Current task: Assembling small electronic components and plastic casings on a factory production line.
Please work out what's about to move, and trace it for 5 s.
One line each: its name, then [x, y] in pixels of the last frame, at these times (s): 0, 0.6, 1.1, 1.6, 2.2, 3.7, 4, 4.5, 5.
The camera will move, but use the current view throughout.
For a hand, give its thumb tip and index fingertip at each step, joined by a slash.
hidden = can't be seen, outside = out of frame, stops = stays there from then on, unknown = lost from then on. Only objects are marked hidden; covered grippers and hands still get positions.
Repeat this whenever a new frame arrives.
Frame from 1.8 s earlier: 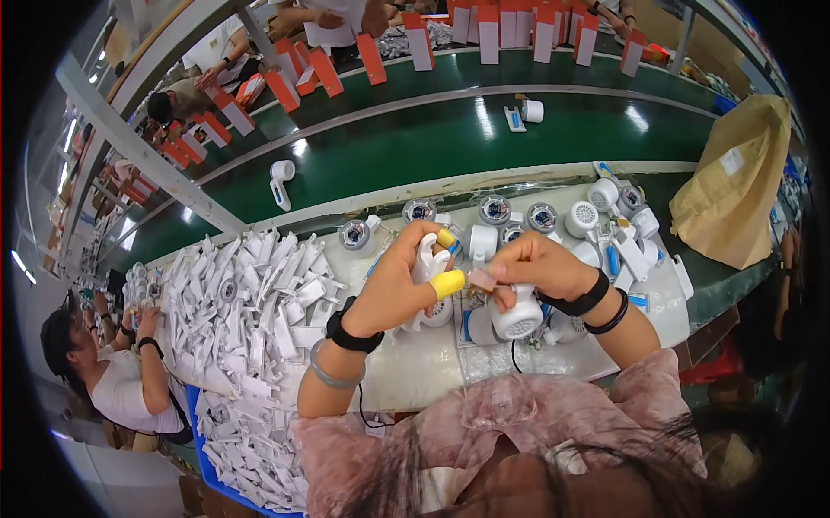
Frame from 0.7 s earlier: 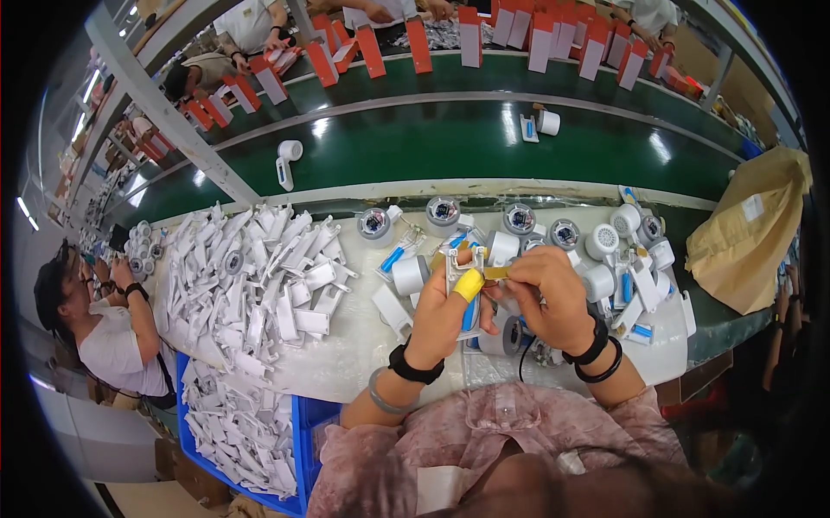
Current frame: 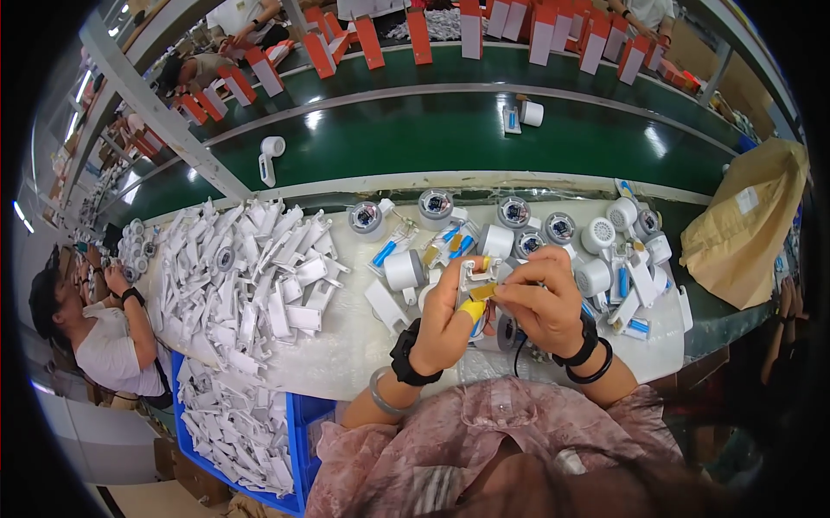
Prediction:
white mini fan with wired battery handle: [493, 326] [496, 324] [493, 318] [501, 327] [510, 284] [394, 321] [317, 307] [342, 296] [361, 316]
white mini fan with wired battery handle: [528, 115] [528, 115] [528, 115] [528, 115] [528, 115] [528, 115] [446, 112] [442, 120] [466, 194]
left hand: [471, 303]/[487, 262] [472, 306]/[495, 265] [499, 320]/[492, 272] [497, 309]/[492, 268] [465, 293]/[482, 266] [343, 337]/[355, 307] [331, 359]/[320, 332] [330, 342]/[327, 317] [358, 345]/[338, 332]
right hand: [500, 301]/[502, 294] [504, 299]/[505, 295] [504, 302]/[506, 294] [508, 301]/[508, 295] [503, 312]/[513, 255] [451, 218]/[450, 203] [459, 136]/[455, 119] [458, 131]/[450, 113] [486, 207]/[479, 186]

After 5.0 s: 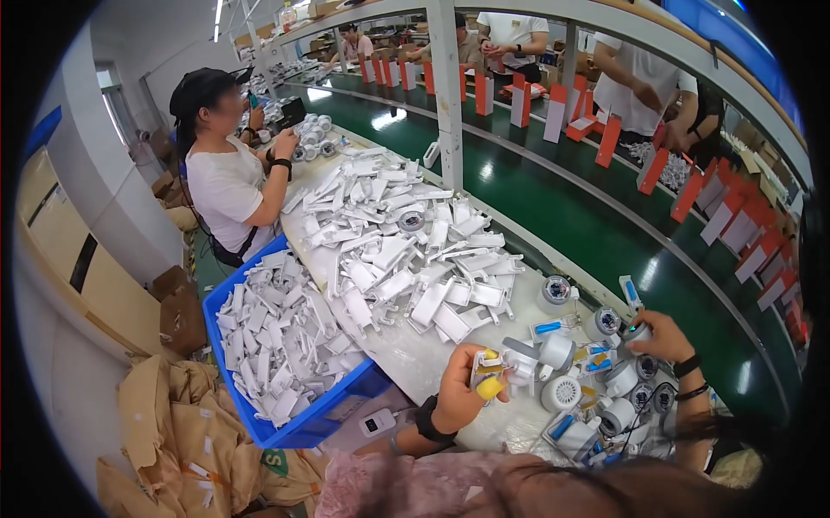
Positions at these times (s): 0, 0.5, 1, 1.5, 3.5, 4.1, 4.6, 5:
white mini fan with wired battery handle: [517, 361] [504, 393] [499, 401] [482, 422] [479, 332] [482, 340] stops
white mini fan with wired battery handle: [637, 329] [628, 336] [629, 338] [630, 334] [665, 306] [670, 383] [644, 459] [661, 469]
left hand: [498, 380]/[487, 358] [495, 404]/[494, 387] [471, 422]/[473, 407] [452, 405]/[447, 394] [456, 368]/[443, 334] [546, 400]/[547, 345] [571, 443]/[598, 420] [548, 482]/[576, 449]
right hand: [632, 347]/[637, 328] [623, 351]/[628, 328] [623, 356]/[627, 333] [625, 351]/[627, 327] [652, 315]/[661, 291] [666, 389]/[659, 336] [644, 492]/[644, 444] [665, 488]/[659, 441]

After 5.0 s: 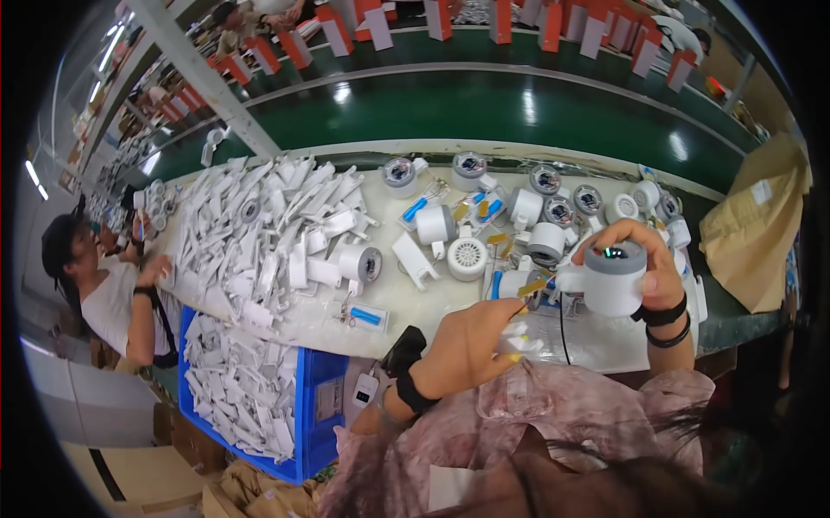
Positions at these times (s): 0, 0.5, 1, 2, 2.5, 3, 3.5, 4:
white mini fan with wired battery handle: [611, 278] [579, 323] [577, 315] [576, 312] [567, 315] [518, 329] [552, 334] [574, 352]
left hand: [517, 350]/[516, 303] [491, 296]/[480, 273] [482, 302]/[476, 290] [485, 309]/[483, 296] [486, 299]/[489, 286] [517, 280]/[515, 260] [510, 264]/[509, 246] [508, 288]/[506, 263]
right hand: [642, 291]/[597, 244] [593, 357]/[581, 295] [587, 344]/[579, 279] unknown

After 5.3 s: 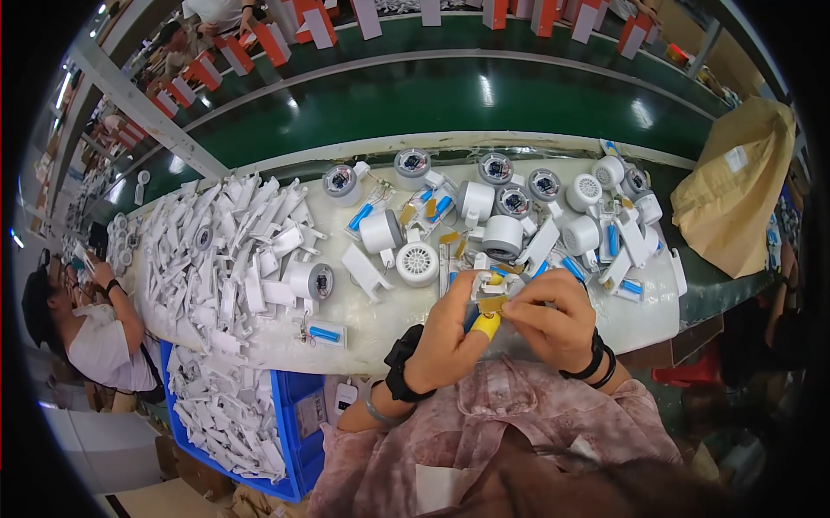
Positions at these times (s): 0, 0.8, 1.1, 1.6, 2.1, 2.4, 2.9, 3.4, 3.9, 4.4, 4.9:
white mini fan with wired battery handle: [490, 293] [502, 296] [506, 296] [507, 299] [504, 297] [506, 297] [506, 301] [509, 308] [511, 295] [513, 294] [507, 299]
left hand: [482, 321]/[489, 277] [498, 326]/[506, 282] [508, 320]/[507, 289] [508, 322]/[510, 294] [504, 317]/[503, 286] [506, 322]/[502, 285] [505, 321]/[504, 292] [473, 308]/[484, 291] [454, 303]/[446, 283] [452, 306]/[445, 284] [454, 309]/[447, 290]
right hand: [512, 315]/[510, 308] [515, 318]/[517, 309] [516, 317]/[518, 311] [520, 317]/[521, 314] [517, 315]/[514, 308] [518, 316]/[514, 313] [518, 319]/[514, 315] [508, 328]/[528, 282] [506, 322]/[519, 267] [509, 319]/[520, 268] unknown

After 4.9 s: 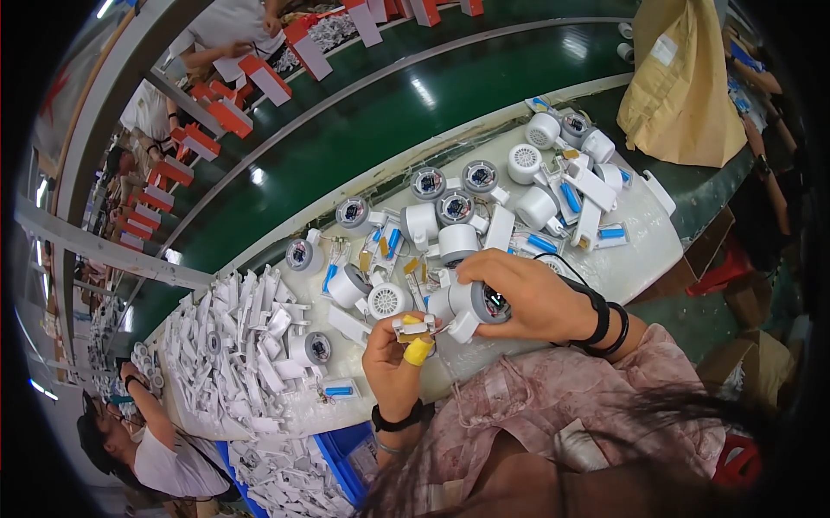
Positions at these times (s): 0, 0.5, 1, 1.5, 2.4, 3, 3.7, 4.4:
white mini fan with wired battery handle: [475, 304] [475, 300] [495, 307] [504, 283] [413, 284] [355, 337] [297, 389] [287, 442]
left hand: [427, 334]/[414, 318] [427, 329]/[415, 311] [419, 315]/[413, 298] [454, 316]/[442, 287] [430, 342]/[404, 298] [353, 336]/[364, 309] [307, 383]/[292, 364] [281, 445]/[275, 426]

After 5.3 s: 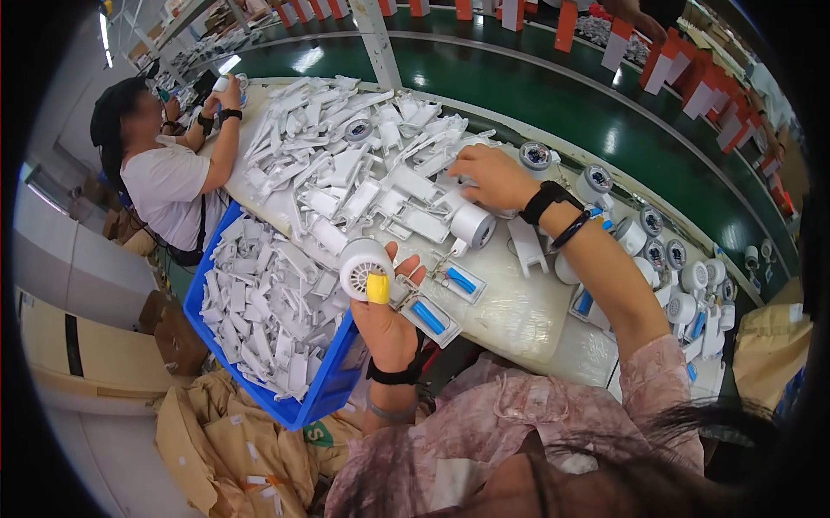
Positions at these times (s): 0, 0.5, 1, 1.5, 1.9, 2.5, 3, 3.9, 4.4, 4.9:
white mini fan with wired battery handle: [367, 273] [372, 265] [379, 252] [403, 250] [412, 249] [435, 241] [425, 225] [534, 80] [556, 92] [570, 95]
white plastic handle cover: hidden [458, 194] [457, 279] [464, 281] [474, 281] [484, 285] [481, 277] [510, 140] [536, 120] [558, 112]
left hand: [374, 274]/[369, 250] [378, 266]/[373, 244] [395, 252]/[387, 229] [413, 251]/[405, 227] [418, 250]/[413, 225] [463, 264]/[429, 227] [445, 247]/[409, 211] [506, 110]/[508, 92] [539, 103]/[527, 79] [471, 172]/[476, 156]
right hand: [470, 189]/[456, 175] [475, 205]/[458, 185] [467, 308]/[471, 263] [460, 315]/[471, 267] [470, 316]/[482, 271] [469, 317]/[484, 274] [489, 297]/[476, 291] [585, 376]/[579, 345] [613, 364]/[608, 337] [598, 376]/[596, 353]

